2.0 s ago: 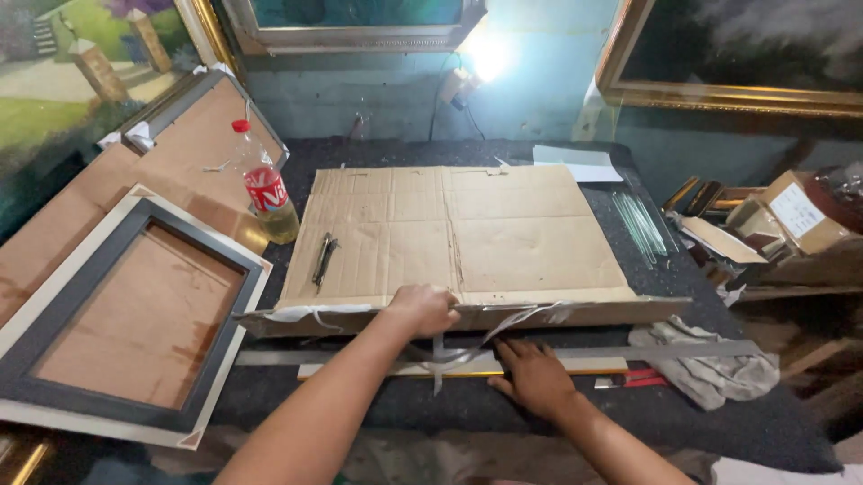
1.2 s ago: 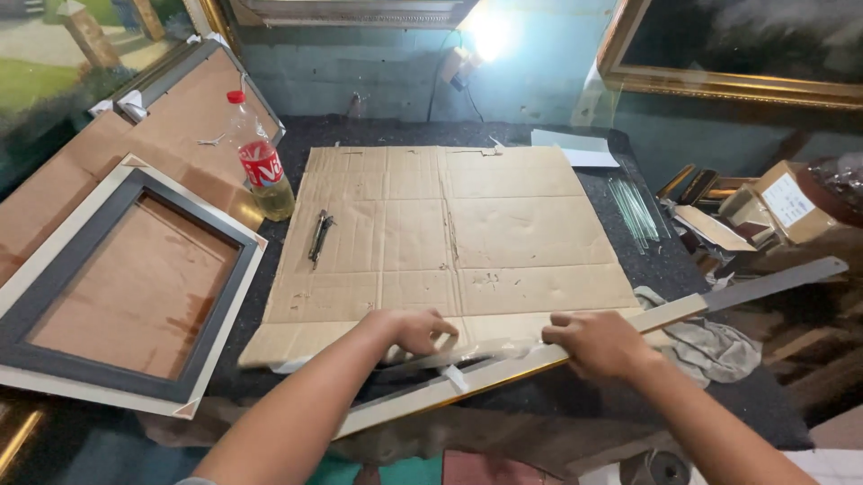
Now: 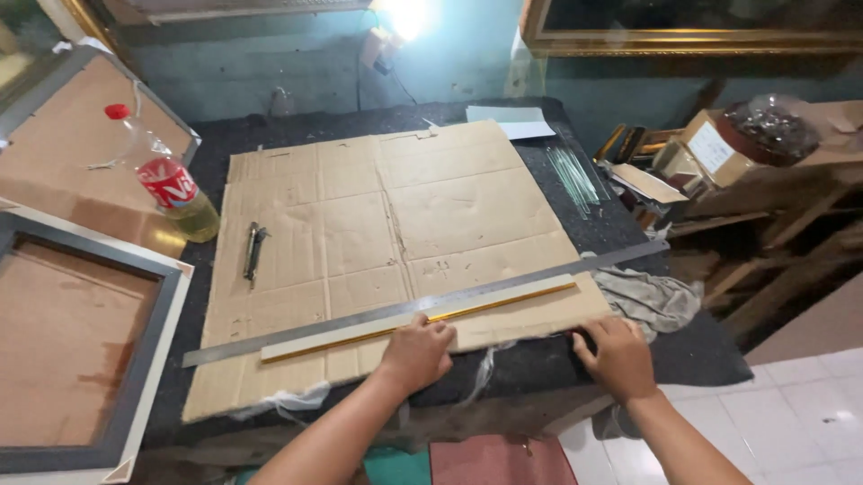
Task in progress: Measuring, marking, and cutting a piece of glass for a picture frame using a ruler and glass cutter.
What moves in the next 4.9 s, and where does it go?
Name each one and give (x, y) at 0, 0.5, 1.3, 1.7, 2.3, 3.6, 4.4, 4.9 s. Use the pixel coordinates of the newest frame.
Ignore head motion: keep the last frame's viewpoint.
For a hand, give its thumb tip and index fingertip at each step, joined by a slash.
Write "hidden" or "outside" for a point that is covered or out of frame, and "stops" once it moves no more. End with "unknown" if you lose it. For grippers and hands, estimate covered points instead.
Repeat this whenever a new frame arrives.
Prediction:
long steel ruler: (438, 302) (438, 302) (447, 302) (446, 321) (446, 323) hidden hidden hidden
red utility knife: hidden (561, 363) (464, 326) (468, 327) (470, 326) hidden hidden hidden
small plywood board: (61, 337) (61, 337) (61, 337) (61, 337) (61, 337) (61, 337) (69, 319) outside
left hand: (443, 357)/(445, 339) (440, 355)/(452, 331) (382, 339)/(360, 314) (379, 342)/(362, 325) (377, 334)/(359, 309) outside outside outside
right hand: (577, 337)/(579, 329) (575, 375)/(570, 363) (457, 342)/(451, 296) (456, 339)/(459, 307) (457, 334)/(463, 300) outside outside outside

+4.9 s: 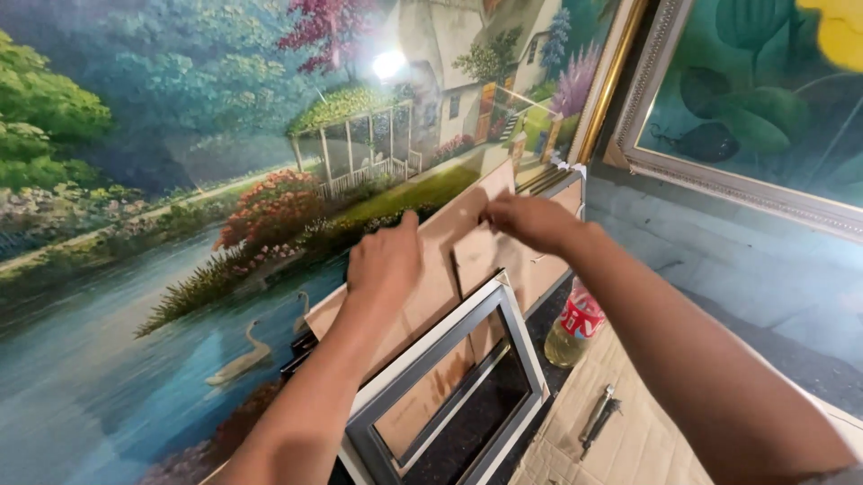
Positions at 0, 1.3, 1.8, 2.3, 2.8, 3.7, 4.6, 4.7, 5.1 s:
small plywood board: (488, 286) outside outside outside outside outside outside outside outside
stained plywood board: (425, 276) outside outside outside stops
small grey and white picture frame: (448, 391) (448, 391) (448, 391) (458, 446) (448, 375) (408, 357) (467, 353) stops
large grey and white picture frame: hidden (436, 352) (436, 352) (436, 352) (436, 352) (403, 341) (458, 263) stops
left hand: (411, 245)/(408, 233) (671, 414)/(664, 409) outside (489, 401)/(478, 362) (405, 320)/(427, 291) (422, 329)/(414, 256) outside outside outside
right hand: (496, 229)/(489, 231) (781, 476)/(772, 413) outside (626, 483)/(606, 476) (493, 405)/(486, 408) (457, 355)/(454, 365) outside outside outside

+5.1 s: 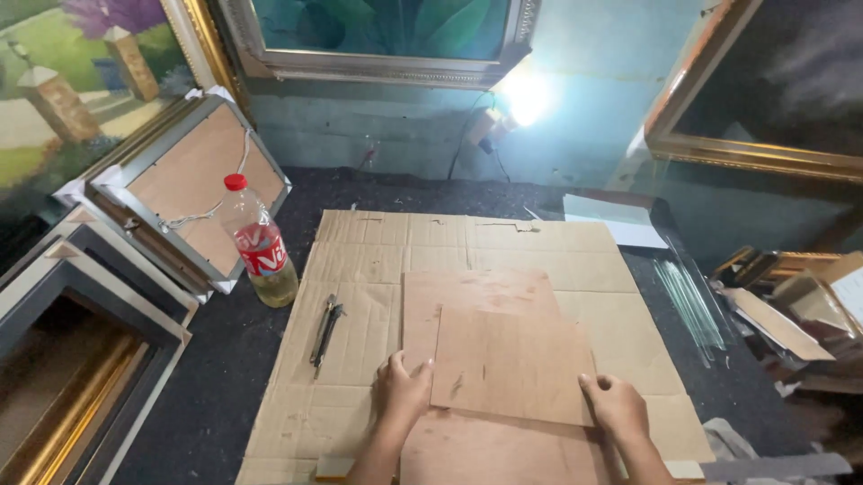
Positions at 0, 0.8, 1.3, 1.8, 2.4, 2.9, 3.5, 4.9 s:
white and gold moulding strip: (512, 469) (512, 469) (512, 469) (512, 469) (512, 469) (512, 469) (512, 469) (578, 439)
small plywood board: (512, 365) (243, 447) (230, 448) stops
stained plywood board: (496, 380) (496, 380) (496, 380) (497, 366) (472, 350) (491, 335) (537, 322) (516, 311)
plain plywood board: hidden hidden hidden (403, 379) (346, 382) (283, 449) (252, 452) (252, 452)
left hand: (429, 360)/(401, 353) outside (352, 397)/(353, 386) (408, 356)/(430, 363) (310, 352)/(311, 362) (216, 367)/(204, 405) (361, 350)/(358, 357) (461, 476)/(453, 447)
right hand: (583, 376)/(592, 387) (318, 465)/(307, 459) (529, 375)/(529, 361) (578, 373)/(575, 375) (563, 346)/(555, 355) (567, 363)/(565, 370) (532, 386)/(533, 387) (515, 461)/(509, 440)

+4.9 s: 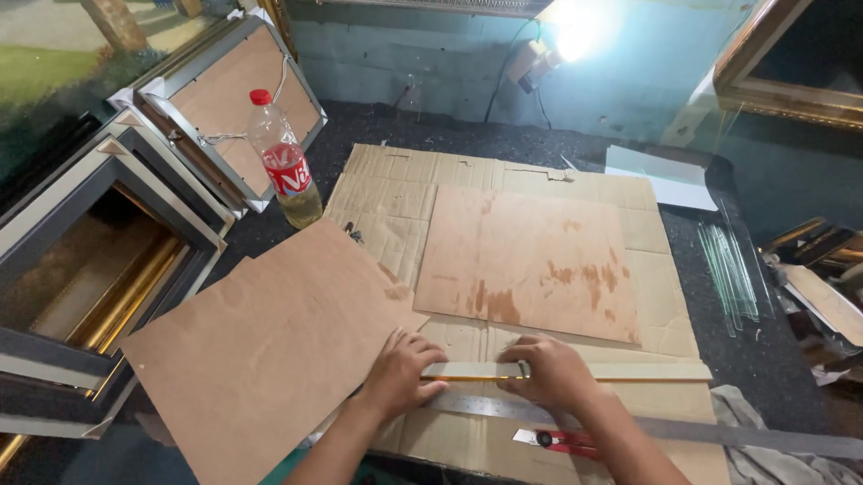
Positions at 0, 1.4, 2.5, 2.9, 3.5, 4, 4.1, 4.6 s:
long steel ruler: (654, 428) (682, 370) (377, 245) stops
white and gold moulding strip: (566, 372) (522, 367) stops
plain plywood board: (276, 353) (276, 353) (319, 344) (299, 352) (277, 370) (292, 346) (313, 278) (313, 278)
bunch of glass cutter and pens: (353, 233) (353, 233) (353, 233) (330, 234) (359, 236) (460, 242) (468, 243) (587, 224)
left hand: (448, 388)/(445, 363) (429, 326)/(421, 299) (257, 285)/(237, 282) (199, 307)/(199, 323) (162, 320)/(170, 350) (295, 262)/(283, 247) (354, 263)/(349, 249) (470, 253)/(469, 235)
right hand: (501, 383)/(499, 365) (682, 333)/(731, 366) (475, 267)/(483, 269) (359, 237)/(341, 237) (372, 251)/(380, 245) (458, 243)/(457, 248) (471, 243)/(462, 244) (577, 226)/(571, 232)

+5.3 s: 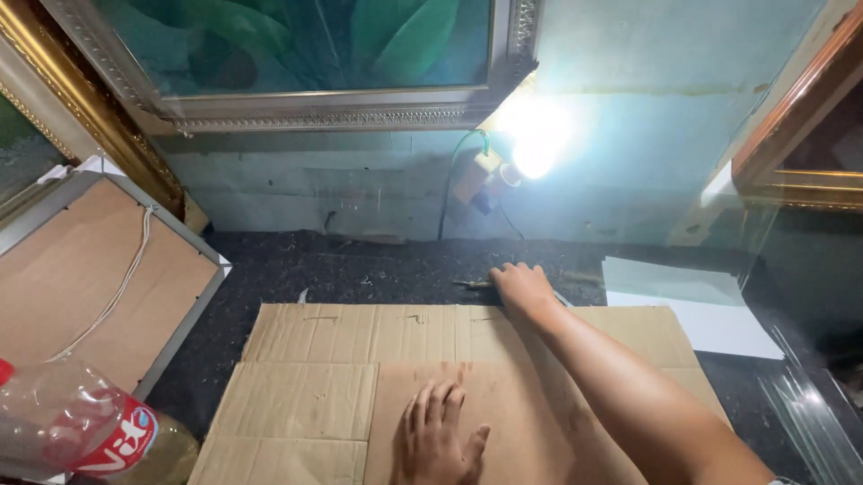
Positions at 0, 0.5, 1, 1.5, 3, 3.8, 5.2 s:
black pen: hidden (522, 277) (575, 310) outside outside outside outside
left hand: (486, 428)/(462, 392) (483, 425)/(464, 392) (470, 414)/(465, 401) outside outside outside outside
right hand: (517, 289)/(503, 287) (521, 279)/(511, 292) (538, 296)/(555, 310) outside outside outside outside

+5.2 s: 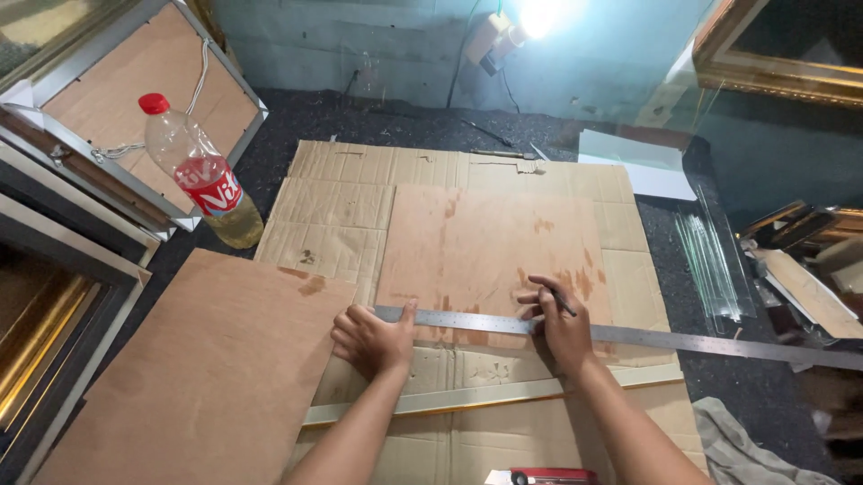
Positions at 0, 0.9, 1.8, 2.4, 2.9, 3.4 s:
long steel ruler: (614, 334) (628, 310) (613, 335) (622, 358) (625, 371) (625, 365)
stained plywood board: (495, 264) (493, 266) (480, 268) (470, 268) stops
black pen: (558, 299) (639, 325) (601, 334) (620, 362) (614, 362) (610, 347)
left hand: (410, 309)/(367, 315) (381, 260)/(407, 263) (474, 344)/(484, 365) (431, 350)/(412, 311) (389, 326)/(362, 306) (391, 311)/(360, 298)
right hand: (543, 287)/(530, 279) (604, 315)/(618, 307) (567, 331)/(584, 330) (586, 354)/(597, 341) (585, 357)/(587, 342) (586, 354)/(584, 334)

